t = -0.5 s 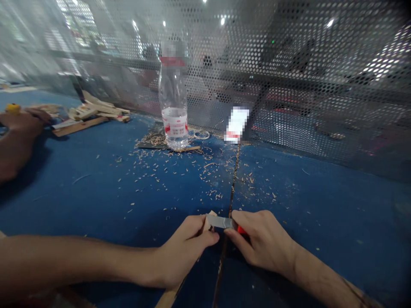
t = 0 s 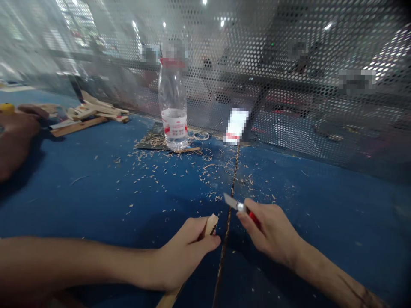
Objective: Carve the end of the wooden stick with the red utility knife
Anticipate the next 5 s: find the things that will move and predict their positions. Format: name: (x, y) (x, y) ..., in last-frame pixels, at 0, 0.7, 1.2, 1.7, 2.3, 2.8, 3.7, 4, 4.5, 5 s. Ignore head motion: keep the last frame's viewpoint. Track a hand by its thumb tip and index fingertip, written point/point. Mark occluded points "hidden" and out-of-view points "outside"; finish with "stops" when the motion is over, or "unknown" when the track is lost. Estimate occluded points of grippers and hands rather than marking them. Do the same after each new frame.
flat wooden stick: (191, 269) (188, 271) (189, 273) (190, 271) (188, 275) (189, 271) (188, 276) (183, 279) stops
red utility knife: (246, 211) (234, 229) (254, 201) (232, 234) (240, 210) (231, 233) (247, 204) (228, 235) (229, 232) (235, 224)
right hand: (237, 212)/(247, 225) (225, 229)/(235, 237) (245, 204)/(253, 215) (221, 235)/(231, 246) (233, 213)/(243, 220) (220, 233)/(228, 246) (238, 202)/(247, 213) (217, 235)/(229, 248) (219, 235)/(229, 238) (224, 228)/(234, 227)

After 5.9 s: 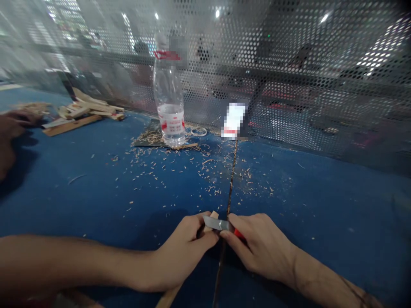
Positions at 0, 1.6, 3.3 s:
left hand: (222, 232)/(217, 238) (222, 222)/(213, 236) (224, 223)/(212, 241)

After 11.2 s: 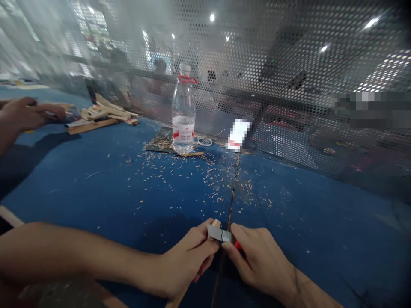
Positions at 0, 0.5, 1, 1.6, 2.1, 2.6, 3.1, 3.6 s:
flat wooden stick: (191, 273) (190, 274) (189, 274) (193, 269) (195, 250) stops
red utility knife: (232, 240) (233, 232) (243, 208) (242, 207) (243, 203) (243, 206) stops
clear plastic water bottle with red label: (184, 112) (184, 112) (184, 112) (184, 112) (184, 112) (179, 108) (157, 98) (160, 99)
right hand: (223, 239)/(231, 249) (224, 231)/(232, 234) (237, 205)/(244, 214) stops

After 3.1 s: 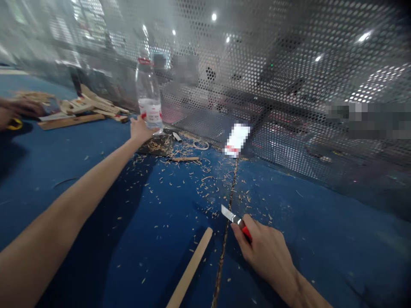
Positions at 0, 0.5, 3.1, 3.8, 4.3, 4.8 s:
flat wooden stick: (190, 271) (190, 271) (183, 303) (184, 302) (184, 303) (185, 297)
red utility knife: (240, 223) (239, 223) (232, 257) (231, 260) stops
left hand: (161, 123)/(142, 120) (178, 151)/(172, 136) (204, 260)/(189, 267) stops
right hand: (235, 224)/(243, 234) (232, 223)/(241, 231) (228, 252)/(228, 262) unknown

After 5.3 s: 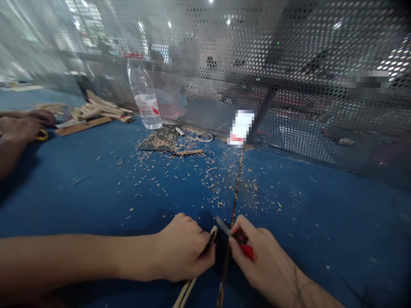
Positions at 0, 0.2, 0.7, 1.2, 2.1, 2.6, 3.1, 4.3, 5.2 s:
flat wooden stick: (192, 281) (194, 280) (199, 279) (198, 277) (197, 277) (196, 279) (194, 286) (195, 270) (194, 260)
red utility knife: (238, 240) (238, 239) (237, 246) (235, 247) (235, 247) (234, 247) (239, 240) (247, 225) (259, 205)
left hand: (210, 246)/(197, 252) (210, 243)/(196, 253) (213, 248)/(200, 251) (208, 247)/(197, 255) (210, 245)/(199, 251) (211, 247)/(198, 248) (209, 251)/(194, 259) (217, 240)/(199, 243) (222, 230)/(214, 221)
right hand: (227, 238)/(231, 244) (229, 237)/(231, 239) (225, 243)/(228, 245) (224, 243)/(227, 250) (227, 243)/(226, 251) (229, 242)/(227, 251) (230, 235)/(231, 240) (241, 220)/(241, 224) (250, 205)/(247, 194)

